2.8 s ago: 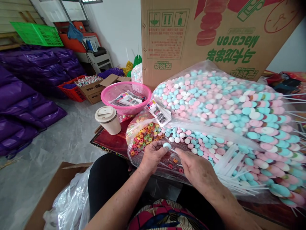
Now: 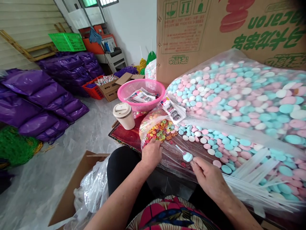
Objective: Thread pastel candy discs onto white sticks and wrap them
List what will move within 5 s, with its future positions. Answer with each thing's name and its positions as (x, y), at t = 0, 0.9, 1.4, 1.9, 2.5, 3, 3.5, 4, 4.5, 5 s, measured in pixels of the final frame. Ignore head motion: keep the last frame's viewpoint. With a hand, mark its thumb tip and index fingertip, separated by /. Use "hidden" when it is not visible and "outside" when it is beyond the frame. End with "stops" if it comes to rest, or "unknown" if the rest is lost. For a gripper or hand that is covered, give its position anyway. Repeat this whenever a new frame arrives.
white stick with candy discs: (187, 157) (193, 153) (197, 155) (190, 158) (199, 154) (193, 154) (195, 154) (199, 152) (191, 138) (190, 139)
orange candy ring: hidden hidden hidden (179, 151) (195, 148) (190, 149) (191, 148) (195, 146) (186, 135) (186, 135)
white candy disc: hidden hidden hidden hidden hidden hidden hidden (178, 140) (176, 144) (176, 146)
left hand: (162, 149)/(164, 148) (181, 158)/(182, 158) (169, 140)/(170, 141) (180, 151)/(180, 147) (170, 145)/(172, 143) (172, 144)/(173, 145) (185, 139)/(187, 139) (181, 139)/(179, 138) (180, 144)/(176, 143) (182, 146)/(178, 145)
right hand: (193, 162)/(194, 171) (199, 159)/(197, 164) (201, 160)/(200, 166) (196, 165)/(195, 170) (204, 159)/(203, 168) (199, 160)/(199, 169) (200, 160)/(198, 166) (205, 156)/(203, 164) (195, 141)/(194, 140) (191, 143)/(190, 145)

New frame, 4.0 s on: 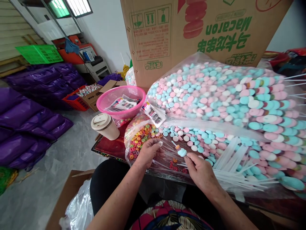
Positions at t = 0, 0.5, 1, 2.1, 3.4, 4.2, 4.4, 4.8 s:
white stick with candy discs: (182, 152) (175, 139) (173, 141) (173, 150) (178, 161) (176, 162) (175, 162) (173, 158)
orange candy ring: (177, 148) (170, 137) (169, 137) (170, 144) (172, 156) (171, 156) (171, 156) (170, 154)
white candy disc: (160, 144) (159, 149) (160, 151) (169, 154) (167, 151) stops
left hand: (163, 143)/(161, 142) (163, 148)/(160, 147) (165, 150)/(162, 149) (173, 161)/(176, 152) (167, 156)/(171, 151) (167, 156)/(172, 151) (167, 157)/(174, 152) (169, 159)/(167, 145)
right hand: (186, 156)/(186, 163) (179, 141)/(178, 141) (174, 145)/(174, 146) (175, 155)/(175, 158) (185, 168)/(184, 174) (182, 168)/(181, 175) (182, 168)/(179, 172) (177, 162)/(176, 170)

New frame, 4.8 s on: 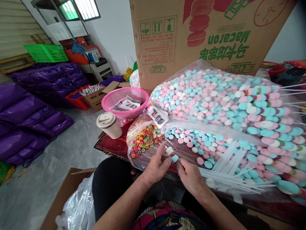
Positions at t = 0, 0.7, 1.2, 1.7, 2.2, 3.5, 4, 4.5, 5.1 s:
white stick with candy discs: (175, 158) (173, 160) (175, 158) (176, 158) (172, 159) (174, 160) (170, 157) (173, 158) (176, 138)
white candy disc: (169, 151) (171, 154) (170, 151) (171, 152) (167, 153) (170, 154) (167, 148) (171, 152) (172, 135)
orange candy ring: hidden hidden hidden (167, 150) (164, 150) (167, 151) hidden hidden (169, 132)
left hand: (171, 158)/(169, 144) (170, 150)/(173, 150) (159, 147)/(160, 146) (166, 154)/(169, 152) (157, 147)/(157, 149) (169, 148)/(164, 151) (165, 141)/(168, 146) (169, 144)/(173, 147) (172, 144)/(174, 143)
right hand: (178, 162)/(177, 170) (176, 164)/(173, 168) (178, 163)/(178, 171) (180, 164)/(179, 170) (176, 165)/(179, 174) (178, 166)/(180, 176) (177, 167)/(172, 171) (176, 163)/(170, 165) (180, 142)/(178, 142)

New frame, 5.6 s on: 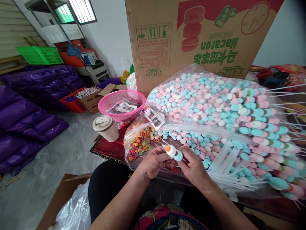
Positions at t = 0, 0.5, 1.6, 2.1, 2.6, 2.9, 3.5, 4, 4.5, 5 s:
white stick with candy discs: (177, 155) (184, 155) (179, 164) (178, 165) (175, 164) (174, 164) (171, 161) (172, 161) (171, 160) (168, 158)
white candy disc: (172, 151) (183, 150) (173, 160) (171, 160) (169, 160) (169, 160) (166, 157) (168, 156) (167, 156) (165, 155)
orange candy ring: (168, 148) (182, 145) (168, 156) (166, 156) (165, 156) (165, 155) (163, 152) stops
pale blue candy disc: hidden (172, 153) (162, 152) (161, 151) (162, 151) (161, 150) (160, 147) stops
left hand: (172, 155)/(171, 152) (176, 155)/(171, 145) (166, 157)/(164, 152) (166, 155)/(163, 150) (163, 157)/(164, 149) (162, 155)/(163, 148) (160, 153)/(161, 145) (162, 153)/(163, 145) (162, 150)/(163, 146) (158, 139)/(162, 143)
right hand: (178, 157)/(174, 154) (176, 155)/(173, 149) (188, 171)/(187, 179) (186, 170)/(186, 180) (184, 171)/(182, 178) (179, 172)/(178, 180) (174, 168)/(179, 181) (177, 169)/(180, 179) (175, 168)/(176, 179) (172, 167)/(176, 180)

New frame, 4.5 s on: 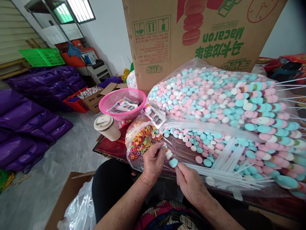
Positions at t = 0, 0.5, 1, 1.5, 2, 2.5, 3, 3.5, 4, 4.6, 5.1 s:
white stick with candy discs: (171, 159) (169, 158) (170, 156) (178, 154) (267, 83) (261, 82) (253, 79) stops
white stick: hidden hidden hidden hidden hidden hidden hidden hidden (201, 185) (205, 186) (206, 197)
pink and blue candy disc: hidden hidden hidden hidden hidden hidden hidden hidden hidden (185, 143) (174, 142)
left hand: (164, 149)/(165, 145) (159, 137)/(163, 142) (167, 141)/(166, 146) (170, 139)/(170, 135) (172, 153)/(172, 151) (171, 153)/(172, 151) (161, 150)/(162, 149) (163, 147)/(163, 146) (171, 138)/(171, 137) (187, 147)/(186, 144) (176, 144)/(173, 137)
right hand: (176, 166)/(178, 177) (174, 165)/(178, 178) (172, 167)/(167, 169) (184, 167)/(179, 167) (292, 87)/(277, 86) unknown

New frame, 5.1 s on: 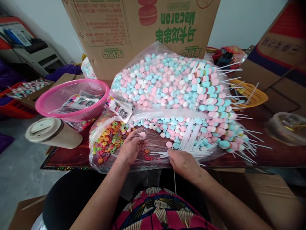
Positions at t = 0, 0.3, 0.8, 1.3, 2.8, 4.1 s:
white stick: (175, 178) (158, 137) (153, 142) (156, 141) (151, 148) (146, 149)
pink and blue candy disc: (142, 135) (143, 138) (147, 143) (147, 146) (148, 147) (149, 150)
left hand: (144, 137)/(142, 130) (146, 140)/(145, 135) (151, 148)/(148, 140) (152, 149)/(149, 141) (149, 148)/(150, 145) (138, 142)/(135, 145)
right hand: (172, 157)/(171, 157) (170, 139)/(166, 140) (150, 146)/(145, 145) (152, 146)/(149, 146) (156, 153)/(153, 152) (154, 153)/(153, 158)

